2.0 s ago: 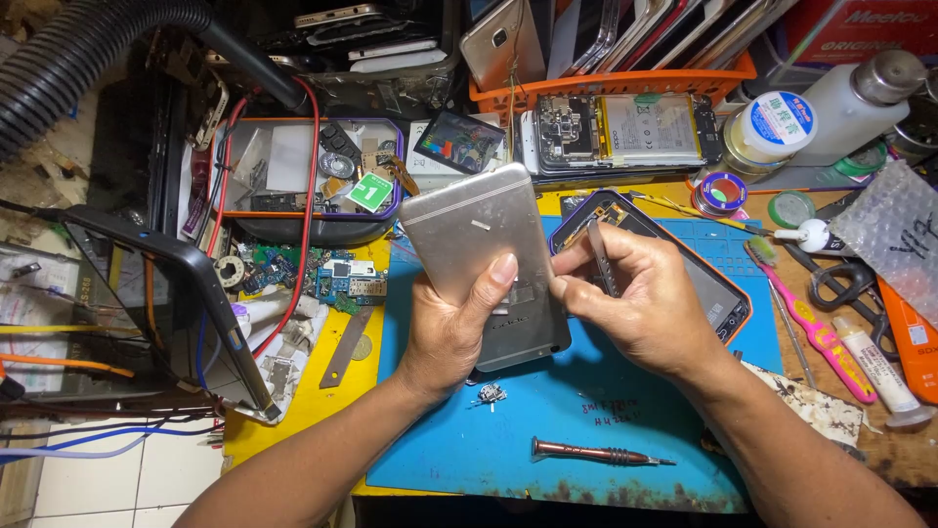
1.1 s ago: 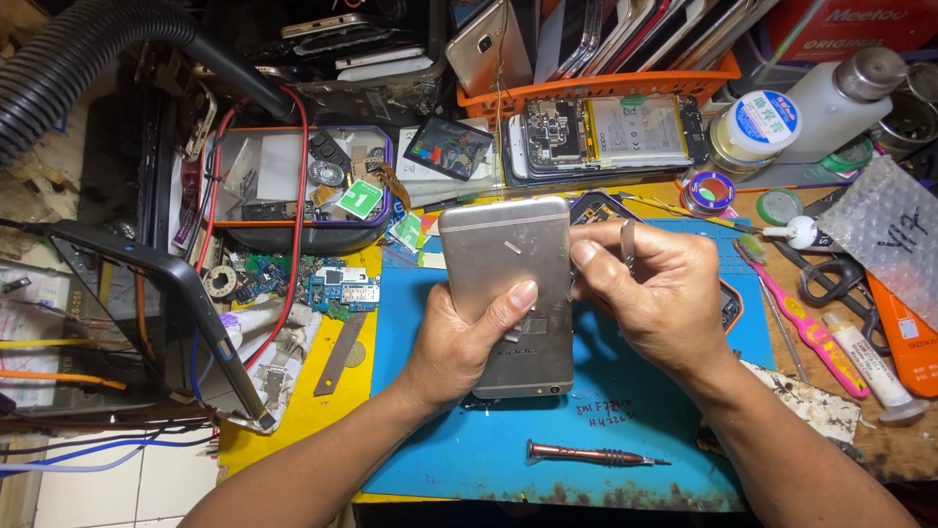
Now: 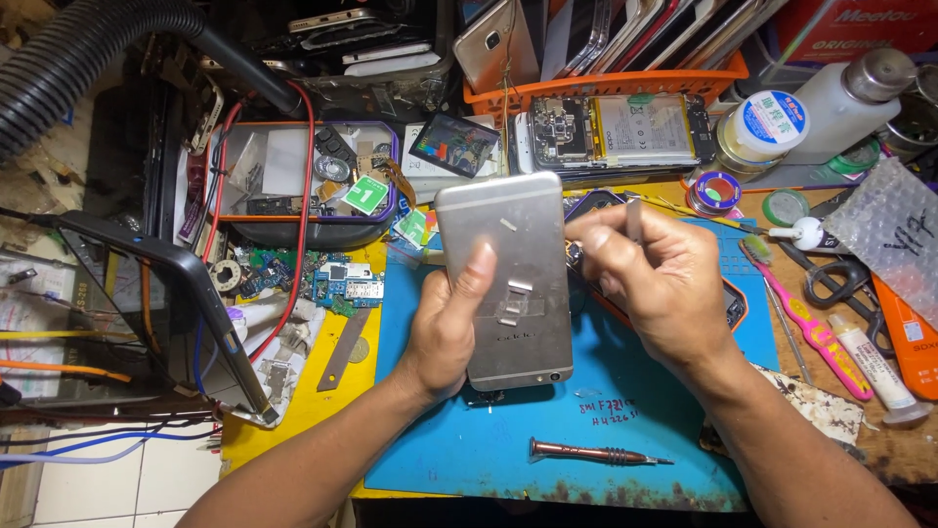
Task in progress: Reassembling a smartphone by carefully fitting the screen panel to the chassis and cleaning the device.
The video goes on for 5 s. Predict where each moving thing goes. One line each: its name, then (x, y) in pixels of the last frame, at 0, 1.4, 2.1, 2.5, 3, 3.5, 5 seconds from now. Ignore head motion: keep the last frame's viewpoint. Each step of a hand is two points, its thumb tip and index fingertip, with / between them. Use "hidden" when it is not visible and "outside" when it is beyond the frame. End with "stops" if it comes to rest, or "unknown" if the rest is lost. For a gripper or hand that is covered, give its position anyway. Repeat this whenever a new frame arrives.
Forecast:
silver Oppo smartphone: (507, 282) (555, 329) (522, 255) (527, 262) (518, 254) (500, 240) (459, 226)
metal tweezers: (635, 229) hidden (592, 304) (569, 336) (621, 263) hidden (562, 337)
SIM card tray: (573, 254) hidden (530, 259) (542, 251) (556, 242) (588, 238) (483, 228)
left hand: (499, 244)/(526, 279) (503, 257)/(597, 299) (498, 273)/(539, 229) (514, 285)/(548, 234) (508, 264)/(517, 216) (487, 248)/(463, 177) (459, 225)/(489, 229)
right hand: (590, 227)/(574, 230) (626, 213)/(604, 207) (528, 282)/(546, 238) (539, 278)/(543, 255) (585, 246)/(577, 235) (640, 205)/(632, 213) (548, 359)/(545, 351)

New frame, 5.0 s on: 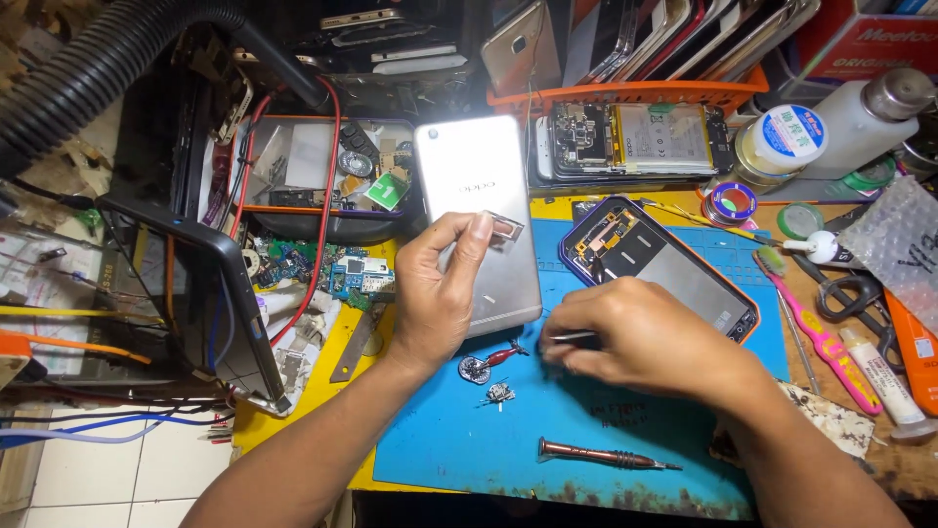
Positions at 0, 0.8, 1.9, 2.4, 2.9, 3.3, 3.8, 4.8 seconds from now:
silver Oppo smartphone: (479, 224) (526, 257) (501, 249) (506, 251) (509, 248) (503, 245) (501, 243) (508, 248)
metal tweezers: (575, 339) (636, 265) (721, 261) (711, 313) (694, 321) (701, 320) (701, 301) (684, 308)
SIM card tray: (503, 227) (547, 258) (595, 225) (586, 258) (582, 265) (590, 254) (577, 248) (573, 263)
left hand: (480, 223)/(508, 229) (534, 263)/(549, 263) (444, 211)/(542, 208) (556, 294)/(466, 166) (565, 293)/(458, 169) (558, 283)/(452, 166) (557, 283)/(448, 168) (559, 288)/(454, 175)
right hand: (560, 360)/(557, 352) (561, 273)/(561, 256) (615, 232)/(627, 215) (601, 275)/(622, 254) (589, 278)/(608, 274) (606, 270)/(605, 257) (594, 260)/(605, 244) (582, 273)/(594, 270)

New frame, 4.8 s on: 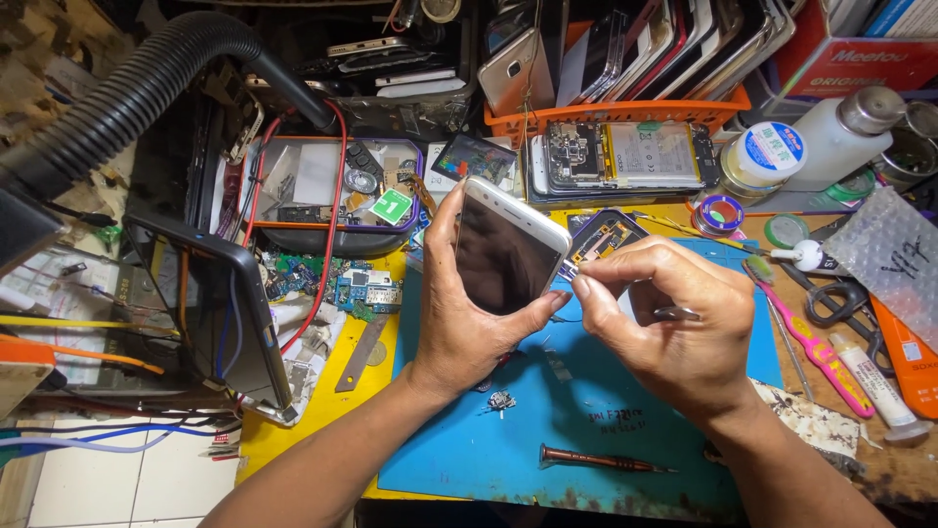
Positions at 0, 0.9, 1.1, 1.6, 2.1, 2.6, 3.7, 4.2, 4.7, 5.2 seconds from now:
silver Oppo smartphone: (507, 258) (499, 254) (502, 255) (505, 257) (491, 248) (496, 253) (503, 265) (506, 276) (491, 274) (503, 287)
metal tweezers: (674, 312) (683, 324) (683, 323) (667, 335) (696, 325) (687, 314) (681, 316) (664, 313) (728, 293) (697, 306)
SIM card tray: (569, 271) (568, 261) (569, 259) (566, 270) (576, 260) (565, 261) (571, 260) (575, 263) (594, 257) (578, 264)
left hand: (556, 295)/(455, 190) (551, 289)/(449, 184) (553, 291)/(450, 184) (556, 295)/(448, 192) (546, 281)/(434, 182) (552, 287)/(440, 191) (530, 280)/(495, 205) (529, 292)/(526, 257) (509, 268)/(504, 235) (523, 285)/(520, 250)
right hand: (578, 281)/(588, 277) (585, 273)/(602, 261) (586, 272)/(602, 262) (570, 284)/(584, 273) (592, 279)/(597, 262) (585, 269)/(594, 256) (583, 273)/(590, 260) (584, 275)/(584, 260) (628, 251)/(620, 236) (596, 270)/(611, 249)

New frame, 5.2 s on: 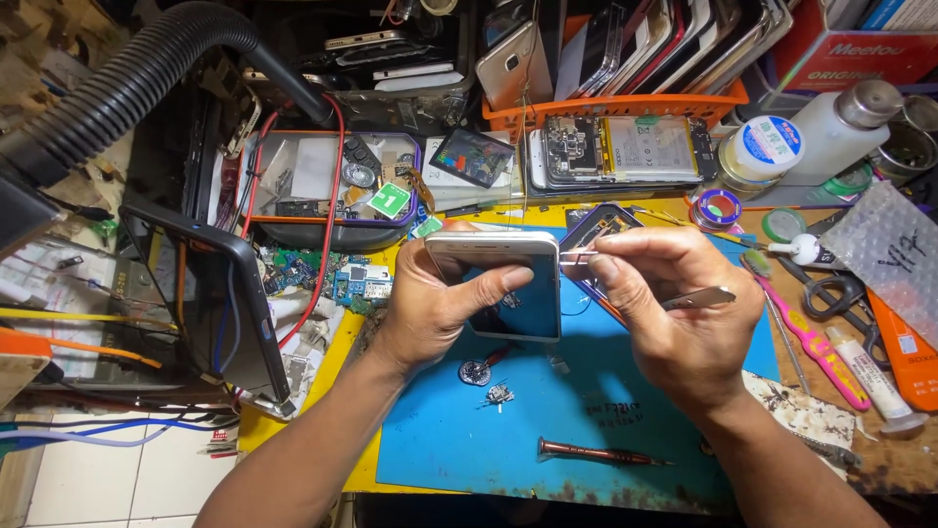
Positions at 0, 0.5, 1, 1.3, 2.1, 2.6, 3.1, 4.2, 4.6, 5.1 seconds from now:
silver Oppo smartphone: (501, 282) (503, 285) (511, 282) (503, 286) (512, 262) (452, 245) (474, 287) (492, 293) (506, 292) (569, 319)
metal tweezers: (695, 299) (685, 301) (678, 299) (672, 314) (614, 287) (603, 304) (593, 320) stops
SIM card tray: (576, 258) (570, 265) (563, 253) (552, 254) hidden hidden hidden hidden hidden hidden
bubble wrap pouch bundled with orange and purple phone parts: (891, 255) (891, 255) (891, 255) (891, 255) (891, 255) (891, 255) (891, 255) outside (899, 270) (922, 287)
left hand: (521, 280)/(518, 245) (534, 288)/(516, 176) (537, 267)/(539, 252) (527, 269)/(529, 250) (513, 247)/(506, 206) (438, 193)/(450, 189) (470, 241)/(529, 210) (485, 229)/(551, 223) (494, 229)/(564, 228) (541, 251)/(634, 277)
right hand: (594, 265)/(609, 243) (584, 270)/(594, 255) (575, 266)/(590, 229) (569, 274)/(575, 255) (556, 273)/(579, 248) (569, 297)/(544, 284) (683, 295)/(691, 292) outside (809, 308)/(903, 249) (767, 300)/(806, 253)

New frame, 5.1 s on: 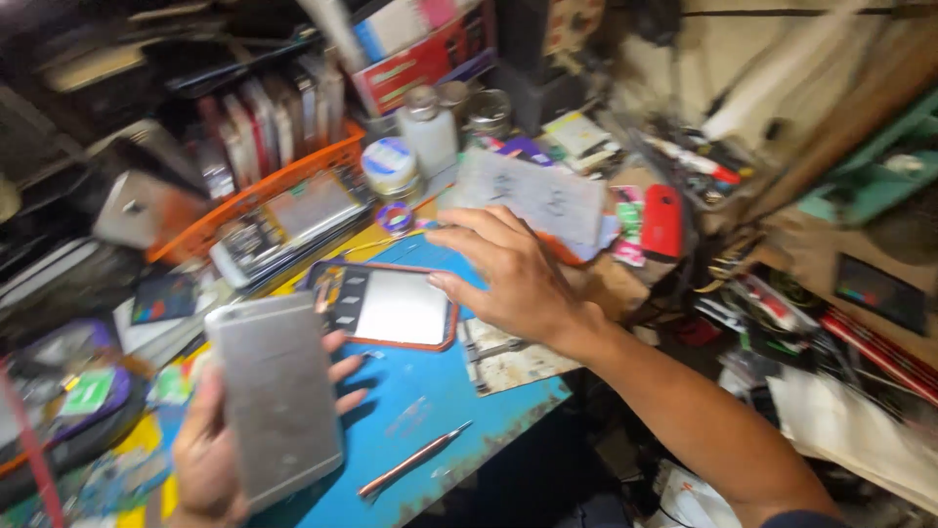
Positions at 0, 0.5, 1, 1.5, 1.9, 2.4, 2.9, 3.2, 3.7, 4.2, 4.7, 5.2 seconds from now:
silver Oppo smartphone: (276, 399) (310, 403) (278, 372) (244, 371) (244, 374) (254, 372) (263, 373) (274, 366) (271, 363) (275, 365) (254, 370) (351, 444)
left hand: (206, 366)/(315, 329) (307, 408)/(355, 348) (205, 353)/(307, 311) (188, 362)/(272, 304) (187, 363)/(256, 303) (208, 360)/(260, 306) (219, 360)/(265, 310) (234, 355)/(264, 310) (227, 352)/(257, 307) (237, 354)/(268, 314) (198, 358)/(249, 307) (364, 479)/(387, 442)
right hand: (433, 275)/(426, 232) (292, 360)/(293, 318) (278, 519)/(248, 402) (295, 462)/(262, 408) (309, 455)/(288, 427) (303, 440)/(273, 432) (285, 439)/(283, 436) (308, 417)/(300, 437) (302, 412)/(286, 427) (307, 414)/(313, 430) (339, 381)/(326, 386) (241, 372)/(232, 366)

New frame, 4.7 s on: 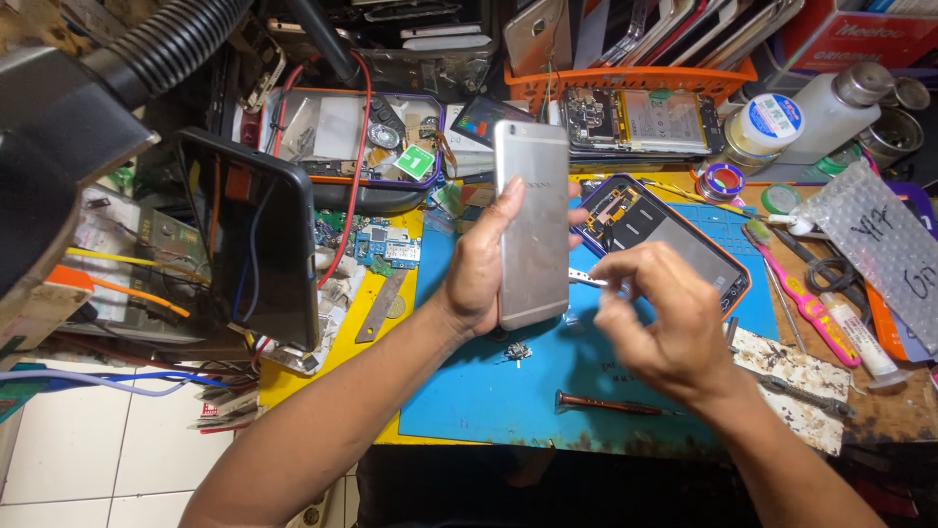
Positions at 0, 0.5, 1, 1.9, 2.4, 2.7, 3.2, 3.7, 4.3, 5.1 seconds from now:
silver Oppo smartphone: (532, 224) (633, 353) (623, 323) (569, 268) (574, 276) (539, 237) (558, 254) (551, 246) (554, 261) (549, 270)
green sticker tab with clear film: (450, 199) (450, 199) (450, 199) (600, 256) (586, 263) (548, 223) (579, 239) (551, 469) hidden hidden
left hand: (516, 184)/(555, 168) (630, 391)/(675, 378) (597, 328)/(613, 326) (593, 247)/(600, 248) (587, 240)/(595, 252) (542, 197)/(553, 211) (573, 216)/(572, 240) (564, 214)/(566, 214) (563, 226)/(557, 177) (553, 221)/(535, 169)
right hand: (608, 287)/(598, 283) (508, 218)/(504, 207) (471, 193)/(479, 190) (606, 262)/(610, 257) (599, 258)/(600, 248) (613, 257)/(608, 249) (637, 237)/(632, 226) (557, 491)/(568, 493) (550, 469)/(549, 455) (421, 195)/(427, 159)

